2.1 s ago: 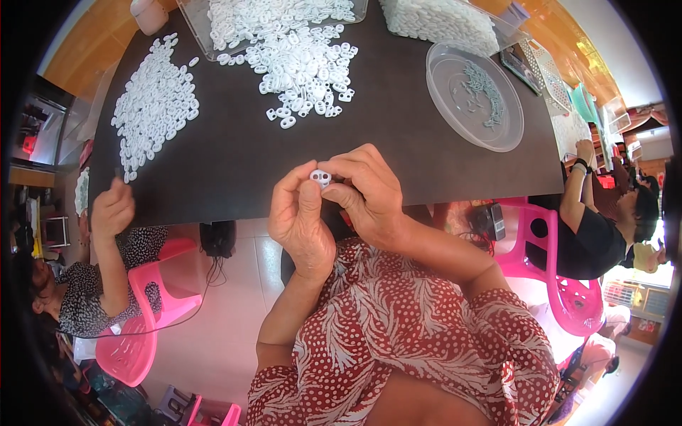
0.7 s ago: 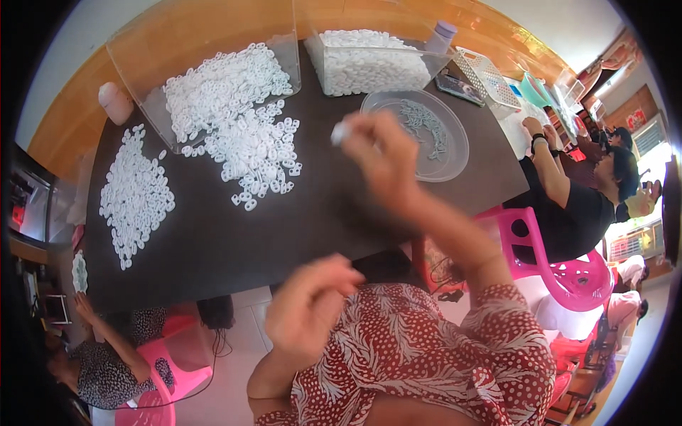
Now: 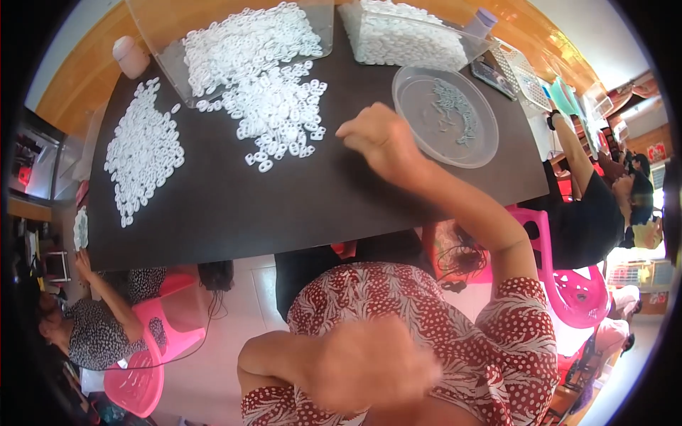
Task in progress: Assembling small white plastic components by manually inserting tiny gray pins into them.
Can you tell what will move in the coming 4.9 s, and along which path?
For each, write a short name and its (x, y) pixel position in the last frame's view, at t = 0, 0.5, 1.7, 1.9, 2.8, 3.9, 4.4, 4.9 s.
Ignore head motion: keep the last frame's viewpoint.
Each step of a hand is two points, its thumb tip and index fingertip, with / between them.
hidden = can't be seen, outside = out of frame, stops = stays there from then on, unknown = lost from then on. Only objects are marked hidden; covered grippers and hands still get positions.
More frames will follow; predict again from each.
left hand: (410, 376)/(426, 362) (299, 221)/(304, 213) (300, 196)/(302, 194) (301, 199)/(303, 195) (302, 202)/(303, 198) (300, 198)/(301, 193) (304, 206)/(304, 198) (308, 210)/(309, 203)
right hand: (350, 138)/(347, 132) (324, 153)/(323, 155) (429, 115)/(425, 110) (425, 116)/(421, 112) (431, 117)/(427, 116) (425, 120)/(429, 117) (332, 196)/(328, 187) (323, 201)/(324, 192)

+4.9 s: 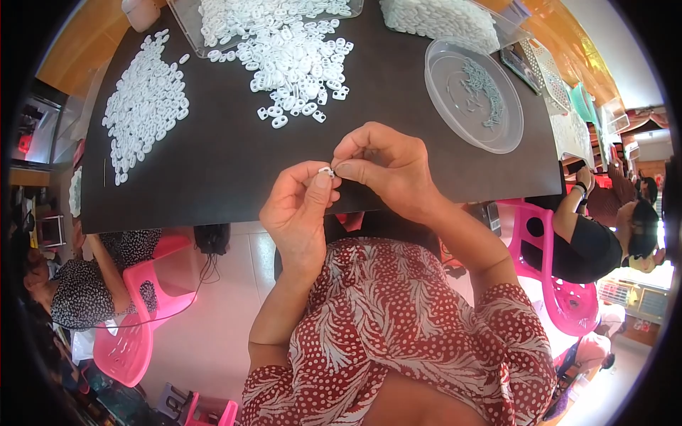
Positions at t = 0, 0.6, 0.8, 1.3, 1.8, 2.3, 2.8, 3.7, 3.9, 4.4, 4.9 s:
white plastic insert: (326, 171) (319, 173) (319, 177) (311, 173) (308, 178) (303, 177) (297, 177) (288, 178) (293, 178) stops
tiny gray pin: (334, 170) (326, 173) (324, 174) (318, 174) (313, 177) (309, 175) (304, 173) (294, 172) stops
white oval plastic shell: hidden hidden hidden hidden hidden hidden (300, 130) (307, 147) (308, 154) (303, 161) (299, 165)
left hand: (325, 173)/(326, 166) (318, 176)/(319, 168) (320, 179)/(317, 173) (310, 176)/(309, 169) (308, 180)/(309, 177) (297, 178)/(294, 163) (295, 178)/(294, 166) (285, 179)/(281, 165) (291, 178)/(289, 164) (296, 181)/(286, 162) (295, 182)/(284, 163)
right hand: (343, 165)/(344, 156) (336, 171)/(337, 161) (332, 172)/(334, 164) (328, 172)/(327, 166) (323, 174)/(325, 175) (319, 109)/(317, 104) (315, 127)/(307, 126) (311, 148)/(312, 140) (315, 153)/(310, 144) (312, 160)/(306, 153) (309, 165)/(303, 158)

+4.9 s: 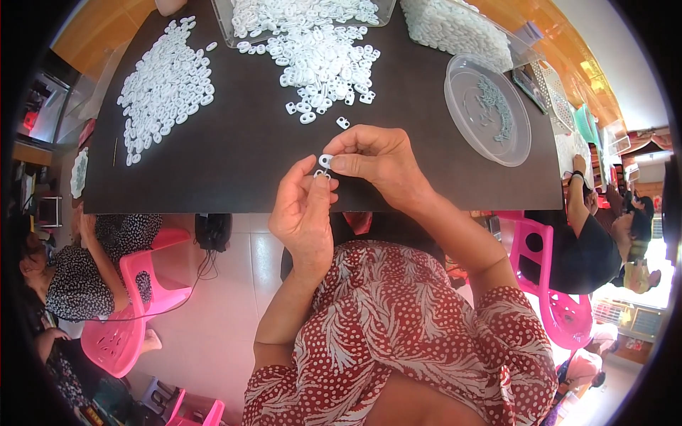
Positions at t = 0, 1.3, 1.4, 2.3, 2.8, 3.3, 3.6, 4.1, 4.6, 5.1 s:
white plastic insert: (321, 175) (324, 175) (323, 175) (326, 178) (325, 179) (324, 182) (324, 181) (324, 188) (328, 184) (330, 191)
white oval plastic shell: (326, 161) (326, 168) (324, 167) (327, 170) (327, 173) (325, 176) (325, 175) (324, 183) (328, 180) (331, 186)
left hand: (322, 176)/(311, 157) (324, 177)/(318, 155) (323, 175)/(316, 154) (318, 177)/(319, 158) (314, 179)/(315, 160) (315, 183)/(315, 168) (312, 182)/(316, 166) (310, 192)/(314, 176) (315, 186)/(317, 173) (315, 196)/(319, 179)
right hand: (336, 161)/(330, 154) (339, 164)/(330, 160) (338, 166)/(329, 160) (341, 181)/(335, 159) (335, 186)/(335, 166) (330, 188)/(334, 168) (328, 189)/(333, 167) (326, 190)/(332, 171) (333, 182)/(336, 167) (331, 198)/(338, 170)

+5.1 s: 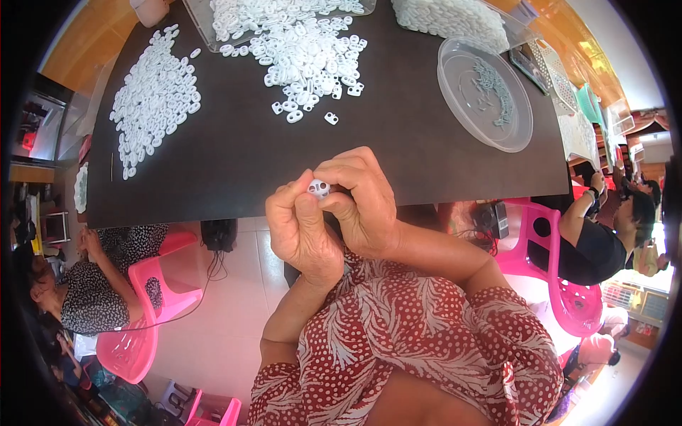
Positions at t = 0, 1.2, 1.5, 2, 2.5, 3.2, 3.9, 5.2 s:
white plastic insert: (319, 193) (306, 199) (309, 197) (308, 201) (306, 196) (407, 83) hidden hidden
white oval plastic shell: (319, 187) (305, 192) (309, 192) (308, 197) (306, 193) (409, 80) hidden hidden
white plastic insert: (331, 118) (331, 118) (331, 118) (331, 118) (331, 118) (333, 118) (317, 136) (337, 162)
left hand: (304, 199)/(308, 180) (288, 207)/(294, 184) (294, 207)/(295, 184) (296, 212)/(295, 190) (295, 203)/(296, 188) (324, 133)/(329, 113) (312, 126)/(317, 132) (333, 161)/(334, 160)
right hand: (319, 200)/(324, 170) (308, 209)/(310, 181) (312, 204)/(315, 175) (306, 208)/(312, 186) (305, 200)/(309, 181) (415, 90)/(421, 84) (470, 12)/(472, 4) (465, 88)/(464, 89)

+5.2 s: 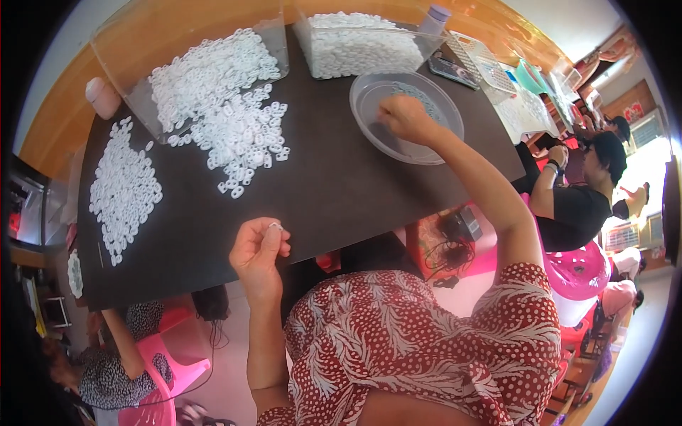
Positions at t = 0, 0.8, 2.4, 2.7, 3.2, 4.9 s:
white plastic insert: (276, 225) (275, 227) (265, 246) (261, 246) (257, 244) hidden
left hand: (275, 224)/(276, 223) (274, 226)/(274, 224) (273, 243)/(272, 237) (267, 244)/(268, 239) (263, 241)/(265, 236) unknown
right hand: (388, 116)/(388, 117) (381, 115)/(382, 114) (281, 237)/(280, 231) (279, 238)/(277, 230) (278, 238)/(278, 232) (251, 183)/(248, 185)

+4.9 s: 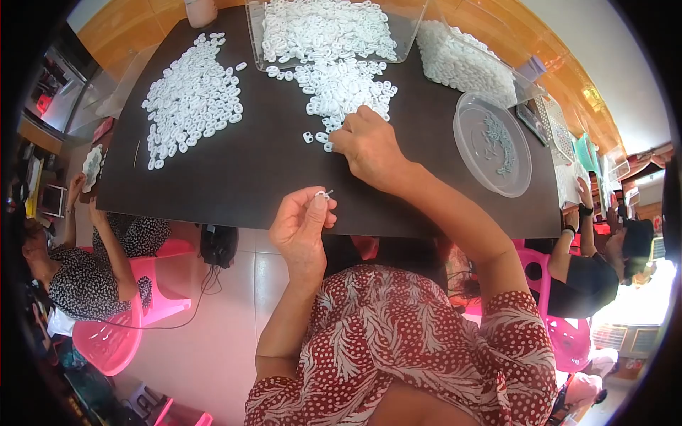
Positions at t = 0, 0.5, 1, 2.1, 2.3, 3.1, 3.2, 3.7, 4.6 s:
white plastic insert: hidden (321, 194) (321, 195) (335, 185) (337, 187) (349, 196) (348, 196) (345, 198) (346, 202)
tiny gray pin: hidden (329, 191) (328, 192) (343, 182) (344, 183) (355, 191) (354, 191) (349, 194) hidden
white oval plastic shell: (329, 147) hidden hidden (352, 188) (354, 187) (362, 182) (360, 182) (354, 187) (349, 195)
right hand: (345, 144)/(342, 145) (339, 164)/(339, 158) (354, 162)/(353, 157) (357, 195)/(355, 186) (360, 195)/(355, 180) (371, 181)/(364, 173) (370, 181)/(364, 173) (361, 189)/(355, 179) (359, 194)/(355, 188)

